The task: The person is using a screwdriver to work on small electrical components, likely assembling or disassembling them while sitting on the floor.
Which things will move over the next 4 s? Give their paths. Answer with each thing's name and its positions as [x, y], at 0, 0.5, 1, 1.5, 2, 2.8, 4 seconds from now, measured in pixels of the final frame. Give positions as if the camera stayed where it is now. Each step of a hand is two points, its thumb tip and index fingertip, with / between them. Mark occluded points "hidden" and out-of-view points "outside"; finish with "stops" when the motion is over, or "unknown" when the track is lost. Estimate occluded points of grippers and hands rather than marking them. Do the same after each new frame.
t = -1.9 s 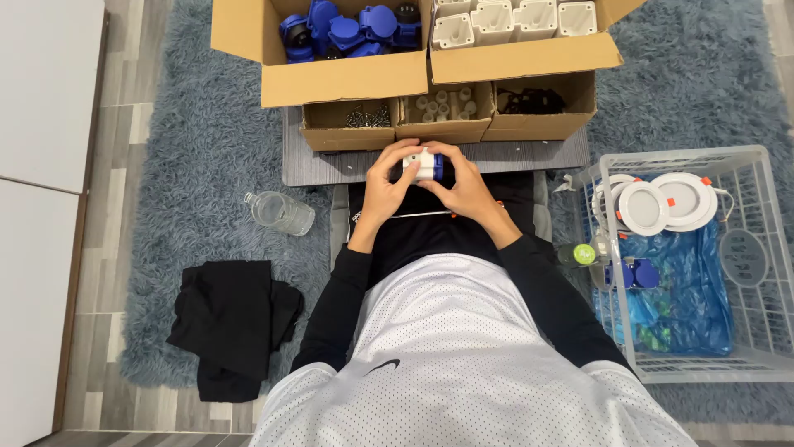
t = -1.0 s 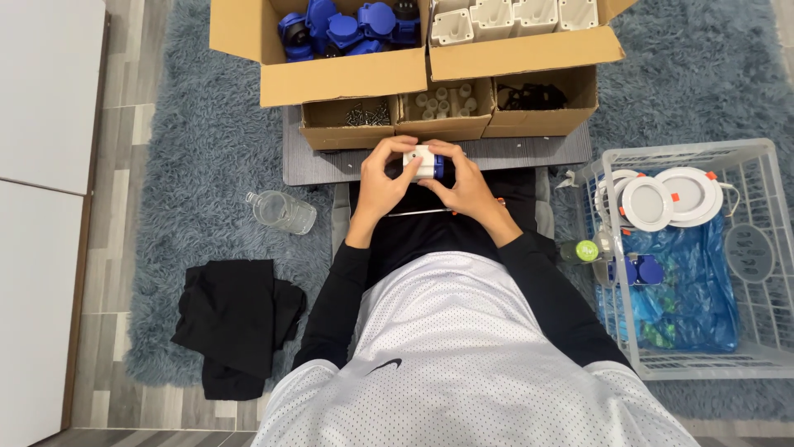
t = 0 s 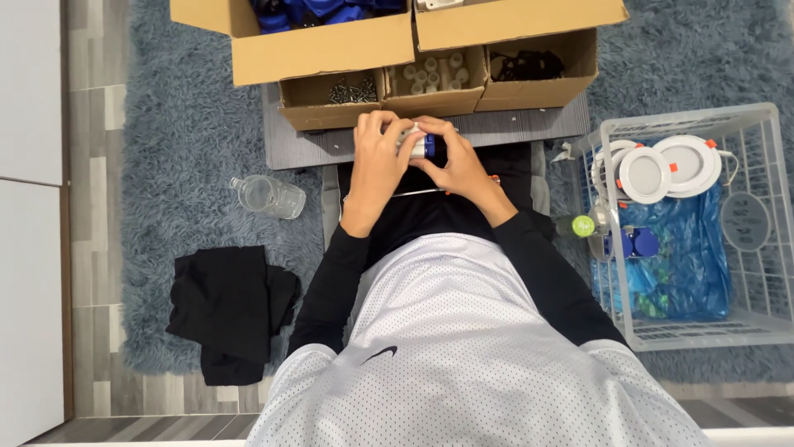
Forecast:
orange-handled screwdriver: [440, 190] [440, 190] [440, 190] [444, 189] [480, 184] [510, 166] [507, 163]
left hand: [422, 132]/[411, 128] [418, 136]/[418, 130] [434, 139]/[427, 129] [428, 152]/[419, 133] [427, 157]/[420, 136] [429, 162]/[424, 140] [420, 164]/[421, 129]
right hand: [410, 162]/[419, 125] [412, 163]/[421, 128] [424, 164]/[428, 127] [478, 207]/[474, 194] [517, 184]/[515, 174] [563, 158]/[550, 160] [548, 151]/[542, 146]

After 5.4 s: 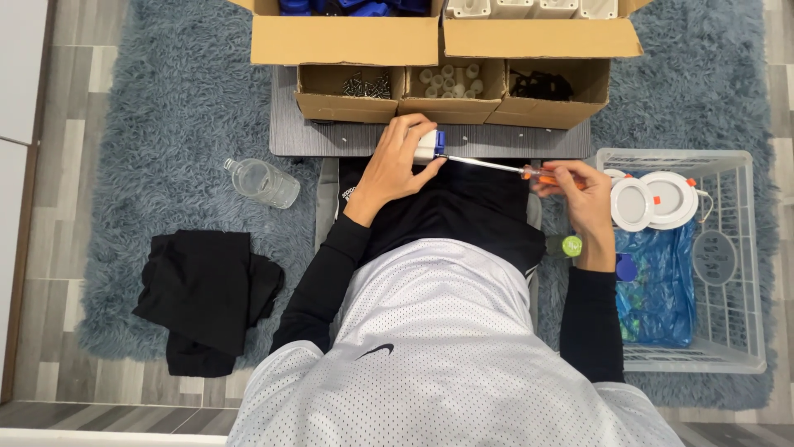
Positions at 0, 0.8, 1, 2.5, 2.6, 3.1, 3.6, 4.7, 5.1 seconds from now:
left hand: [442, 159]/[435, 124] [440, 153]/[436, 120] [442, 151]/[452, 134] [426, 171]/[443, 148] [427, 171]/[441, 150] [439, 161]/[443, 148] stops
right hand: [559, 167]/[548, 164] [557, 177]/[555, 169] [561, 179]/[557, 169] [575, 171]/[566, 164] [574, 172]/[566, 164] [571, 173]/[563, 166] [570, 174]/[562, 167] [551, 181]/[557, 162] [558, 170]/[551, 164]

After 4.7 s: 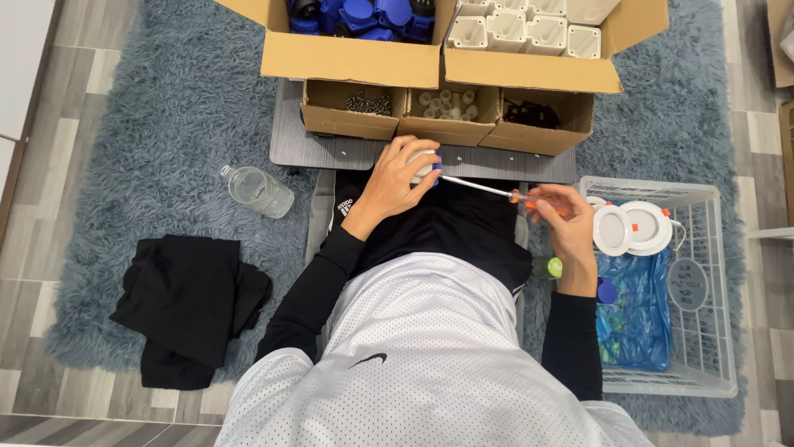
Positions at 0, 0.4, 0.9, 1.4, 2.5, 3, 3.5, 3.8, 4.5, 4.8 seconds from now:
orange-handled screwdriver: [507, 194] [507, 195] [507, 195] [508, 194] [508, 191] [508, 193] [512, 191] [514, 190] [518, 186] [525, 174]
left hand: [438, 172]/[439, 163] [438, 171]/[439, 163] [439, 171]/[439, 162] [439, 171]/[438, 163] [434, 179]/[441, 159] [435, 180]/[442, 160] [438, 177]/[440, 158] [447, 171]/[453, 160] [397, 113]/[400, 103] [441, 184]/[435, 136]
right hand: [539, 201]/[544, 184] [545, 192]/[539, 186] [544, 192]/[540, 186] [543, 194]/[542, 186] [538, 203]/[549, 181] [537, 207]/[549, 179] [547, 205]/[554, 193] [546, 205]/[552, 195] [554, 204]/[558, 193] [568, 195]/[567, 182]

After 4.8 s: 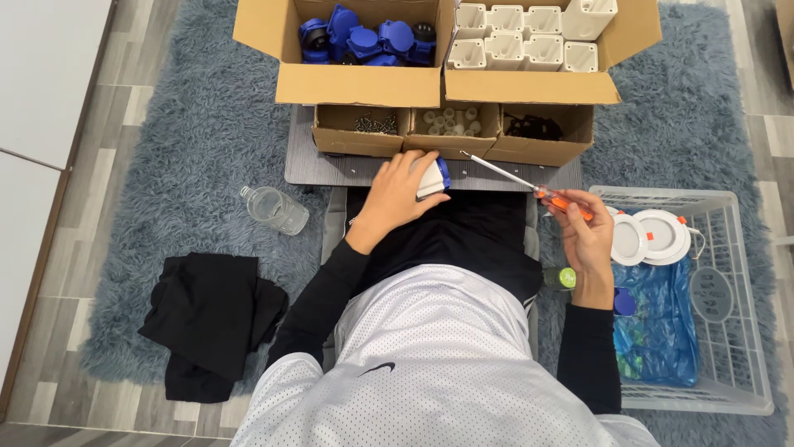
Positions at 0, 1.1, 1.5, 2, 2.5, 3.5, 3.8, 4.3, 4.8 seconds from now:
orange-handled screwdriver: [528, 185] [515, 199] [514, 200] [513, 202] stops
left hand: [444, 198]/[437, 152] [442, 188]/[442, 178] [442, 186]/[444, 176] [443, 184]/[446, 177] [441, 186]/[445, 178] stops
right hand: [573, 204]/[571, 191] [564, 202]/[559, 195] [561, 203]/[555, 198] [561, 198]/[544, 200] [548, 208]/[547, 187] [550, 196]/[535, 203] [547, 206]/[541, 200] [542, 204]/[539, 198] [540, 207]/[541, 195]

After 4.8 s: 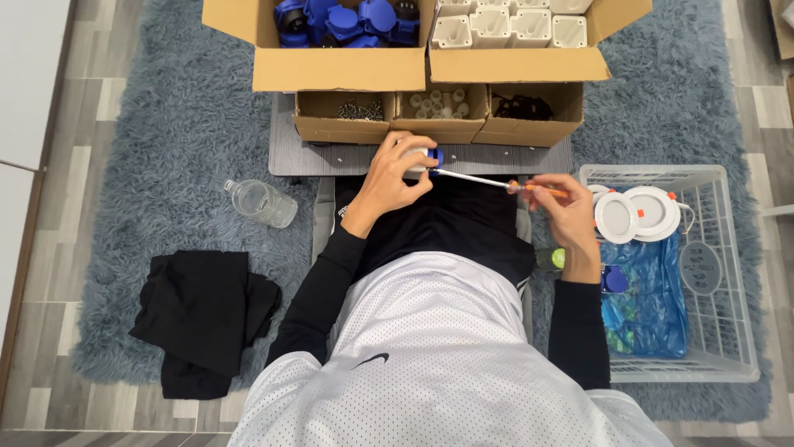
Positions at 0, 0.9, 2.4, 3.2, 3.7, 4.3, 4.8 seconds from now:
orange-handled screwdriver: [504, 185] [501, 185] [512, 184] [525, 182] [517, 177] [507, 188] [506, 187]
left hand: [427, 173]/[434, 166] [429, 175]/[432, 167] [436, 166]/[437, 163] [398, 133]/[393, 137] [433, 174]/[434, 136] [438, 182]/[434, 169] [437, 175]/[431, 171]
right hand: [535, 188]/[537, 176] [548, 180]/[534, 172] [546, 193]/[550, 185] [566, 194]/[566, 183] [566, 185]/[561, 175] [552, 188]/[546, 181] [552, 188]/[545, 182]

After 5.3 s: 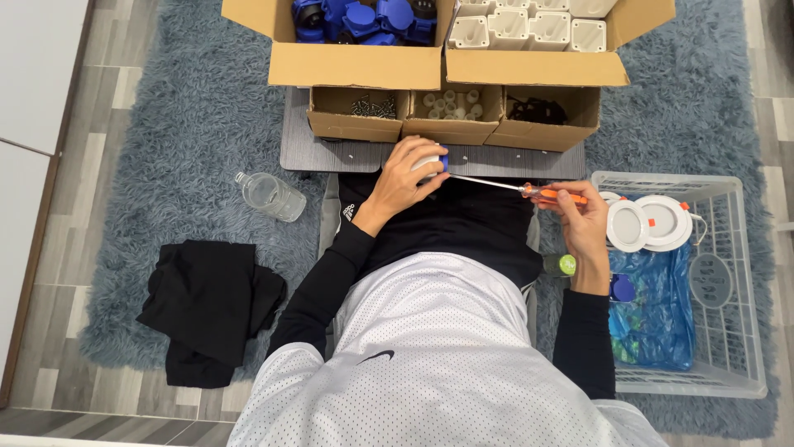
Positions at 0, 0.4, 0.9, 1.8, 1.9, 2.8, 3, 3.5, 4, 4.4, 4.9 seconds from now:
orange-handled screwdriver: [519, 189] [518, 190] [517, 192] [513, 195] [513, 192] [518, 191] [521, 191] [502, 203] [452, 222] [453, 227] [450, 228]
left hand: [448, 172]/[443, 169] [447, 174]/[443, 169] [444, 176]/[445, 169] [438, 178]/[446, 170] [437, 178]/[445, 170] [443, 176]/[445, 169] [445, 172]/[449, 160] [402, 133]/[406, 134] [421, 145]/[422, 135] [432, 185]/[452, 160] [438, 181]/[453, 149]
right hand: [563, 190]/[557, 184] [561, 192]/[554, 185] [562, 194]/[555, 187] [552, 191]/[550, 173] [545, 195]/[551, 175] [549, 203]/[556, 188] [552, 204]/[557, 190] [538, 210]/[539, 199] [479, 229]/[478, 215] [479, 239]/[475, 227] [482, 232]/[486, 230]

